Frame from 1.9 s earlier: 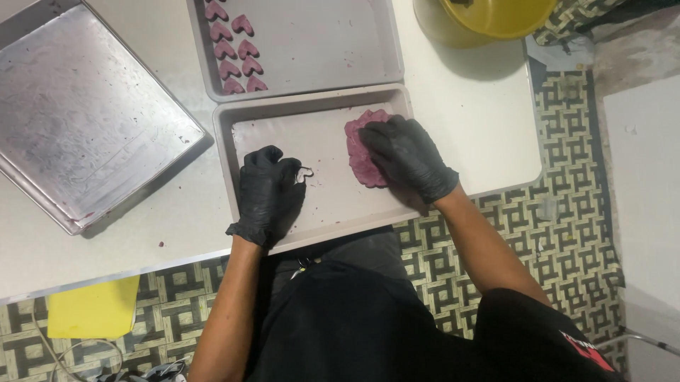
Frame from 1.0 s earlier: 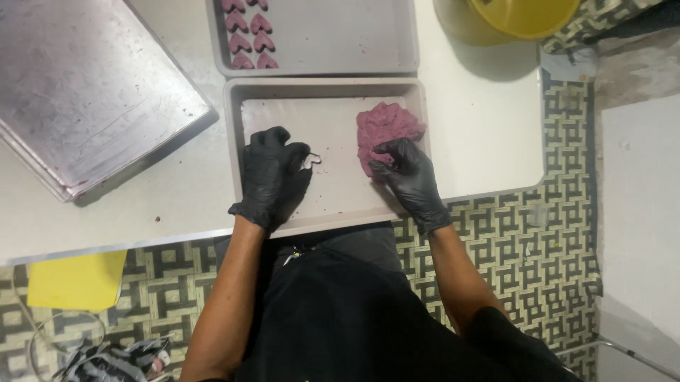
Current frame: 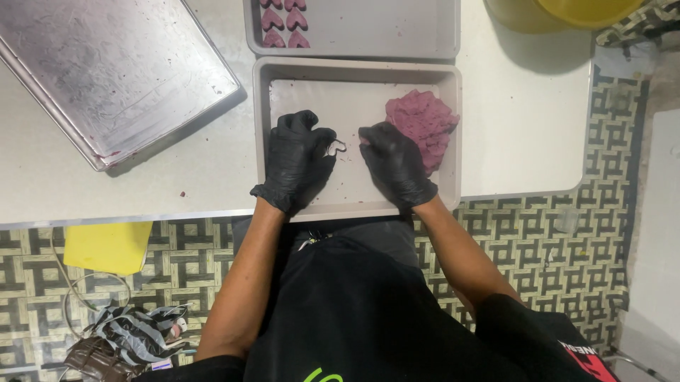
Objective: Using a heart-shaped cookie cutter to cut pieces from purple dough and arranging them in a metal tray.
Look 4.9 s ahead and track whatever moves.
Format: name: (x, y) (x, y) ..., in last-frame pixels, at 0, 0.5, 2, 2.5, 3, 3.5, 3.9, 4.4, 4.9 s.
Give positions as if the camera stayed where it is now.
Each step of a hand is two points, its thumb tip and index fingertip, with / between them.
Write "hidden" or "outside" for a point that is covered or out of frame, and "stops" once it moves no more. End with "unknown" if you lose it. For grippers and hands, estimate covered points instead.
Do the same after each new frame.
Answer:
purple dough piece, heart-shaped: (364, 141) (363, 142) (348, 146) (343, 148) (339, 150) (339, 143) (327, 149) (331, 149) (334, 150)
left hand: (328, 154)/(330, 141) (330, 154)/(331, 140) (327, 164)/(331, 145) (326, 164)/(330, 148) (326, 156)/(335, 145) (336, 189)/(322, 171) (339, 194)/(336, 158) (340, 190)/(333, 155) (337, 188)/(333, 159)
right hand: (361, 146)/(357, 134) (359, 144)/(367, 128) (340, 149)/(339, 139) (336, 157)/(332, 151) (353, 139)/(348, 132) (332, 149)/(330, 138) (322, 157)/(315, 145) (328, 155)/(314, 146) (330, 144)/(322, 131)

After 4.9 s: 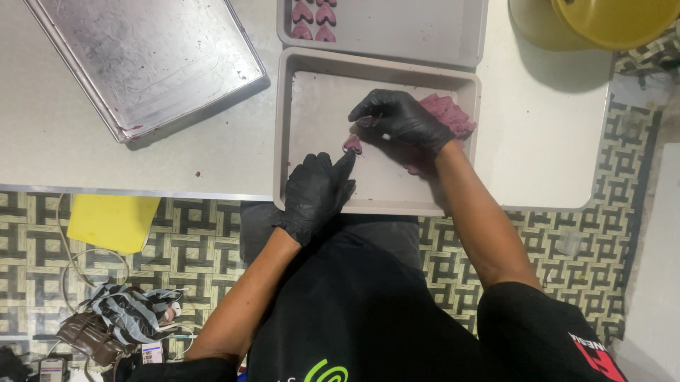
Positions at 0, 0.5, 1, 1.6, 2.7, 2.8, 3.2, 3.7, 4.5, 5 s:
left hand: (350, 182)/(350, 153) (354, 177)/(338, 136) (356, 150)/(352, 147) (344, 175)/(356, 144) (346, 184)/(343, 160) (346, 182)/(342, 159) (348, 180)/(350, 141) (355, 183)/(357, 145) (348, 181)/(349, 145) (352, 160)/(355, 131)
right hand: (351, 136)/(345, 122) (366, 137)/(360, 124) (361, 150)/(358, 142) (365, 145)/(362, 135) (345, 142)/(340, 140) (342, 148)/(341, 143) (366, 127)/(365, 120) (369, 144)/(369, 143) (365, 154)/(369, 148) (366, 150)/(367, 152)

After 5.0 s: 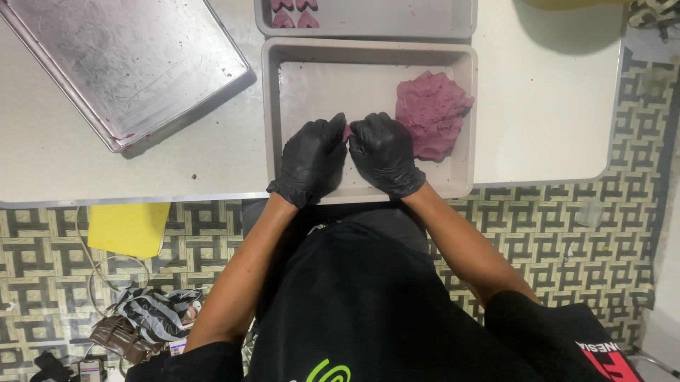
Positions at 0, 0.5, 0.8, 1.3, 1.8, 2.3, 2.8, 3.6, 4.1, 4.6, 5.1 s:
left hand: (344, 148)/(344, 117) (345, 168)/(347, 131) (347, 175)/(348, 134) (346, 170)/(343, 135) (350, 179)/(340, 137) (346, 178)/(339, 145) (339, 171)/(338, 141) (354, 142)/(351, 134) (346, 144)/(347, 132) (344, 150)/(347, 122) (340, 151)/(343, 103)
right hand: (357, 136)/(357, 139) (357, 139)/(356, 133) (364, 147)/(367, 138) (362, 143)/(360, 136) (369, 143)/(342, 127) (377, 140)/(341, 121) (379, 136)/(354, 116) (358, 140)/(357, 135) (357, 148)/(369, 147) (371, 148)/(352, 136) (372, 140)/(345, 120)

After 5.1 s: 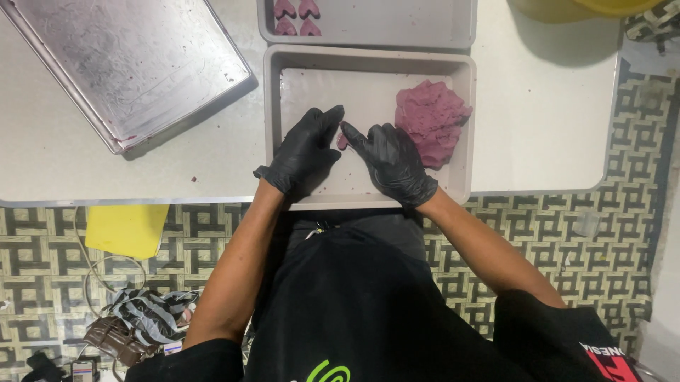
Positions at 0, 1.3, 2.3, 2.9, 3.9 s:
left hand: (339, 157)/(343, 110) (345, 154)/(344, 112) (342, 151)/(345, 149) (343, 156)/(341, 150) (347, 153)/(339, 147)
right hand: (371, 147)/(345, 127) (359, 149)/(364, 136) (355, 150)/(358, 151) (352, 158)/(362, 141) (352, 148)/(357, 142)

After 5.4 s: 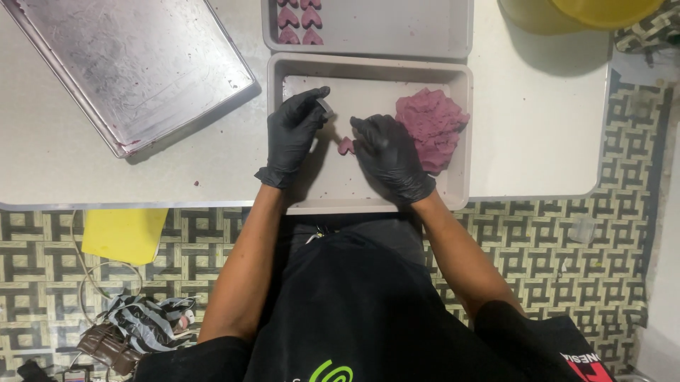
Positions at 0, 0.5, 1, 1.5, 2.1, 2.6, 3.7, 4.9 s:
heart-shaped metal cookie cutter: (324, 107) (321, 111) (323, 114) (326, 113) (324, 111) (325, 114) (331, 128) (343, 134)
purple dough piece, heart-shaped: (346, 146) (345, 147) (343, 149) (344, 150) (347, 157) (350, 98) outside outside
left hand: (328, 108)/(325, 88) (316, 111)/(324, 97) (322, 115)/(331, 100) (324, 113)/(329, 100) (321, 112)/(329, 96) (322, 117)/(332, 104) (333, 121)/(335, 125) (350, 143)/(350, 121)
right hand: (354, 147)/(352, 124) (352, 158)/(343, 141) (353, 154)/(339, 142) (351, 156)/(348, 152) (347, 165)/(339, 154) (343, 108)/(338, 92) outside (365, 142)/(371, 141)

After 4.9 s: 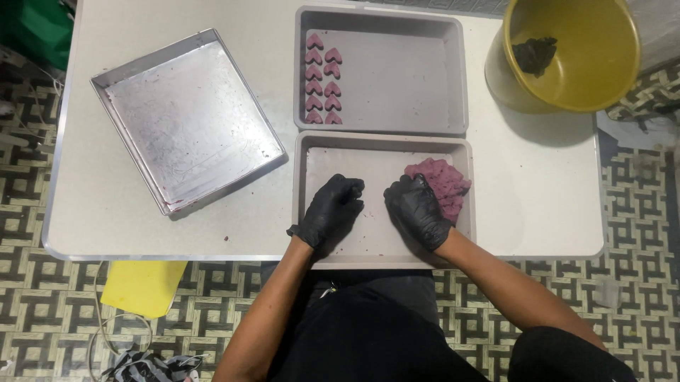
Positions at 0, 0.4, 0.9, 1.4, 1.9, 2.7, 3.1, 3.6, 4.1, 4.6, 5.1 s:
heart-shaped metal cookie cutter: (357, 196) (363, 200) (373, 212) (373, 206) (374, 207) (373, 206) (374, 206) (374, 205) (372, 208) (367, 208) (365, 208)
small purple dough piece: hidden hidden hidden hidden hidden hidden hidden hidden (429, 209) (385, 204) (374, 205)
left hand: (363, 204)/(363, 185) (363, 192)/(362, 188) (381, 225)/(373, 209) (372, 219)/(375, 203) (372, 218)/(374, 201) (371, 217)/(376, 197) (369, 219)/(375, 200) (368, 214)/(372, 198) (368, 219)/(372, 197) (368, 216)/(366, 202) (366, 217)/(363, 204)
right hand: (376, 204)/(381, 202) (430, 188)/(427, 171) (455, 190)/(462, 172) (440, 198)/(443, 187) (438, 211)/(446, 194) (448, 197)/(459, 184) (456, 212)/(454, 206) (440, 214)/(446, 200) (429, 213)/(426, 199) (382, 203)/(385, 189) (366, 209)/(368, 194)

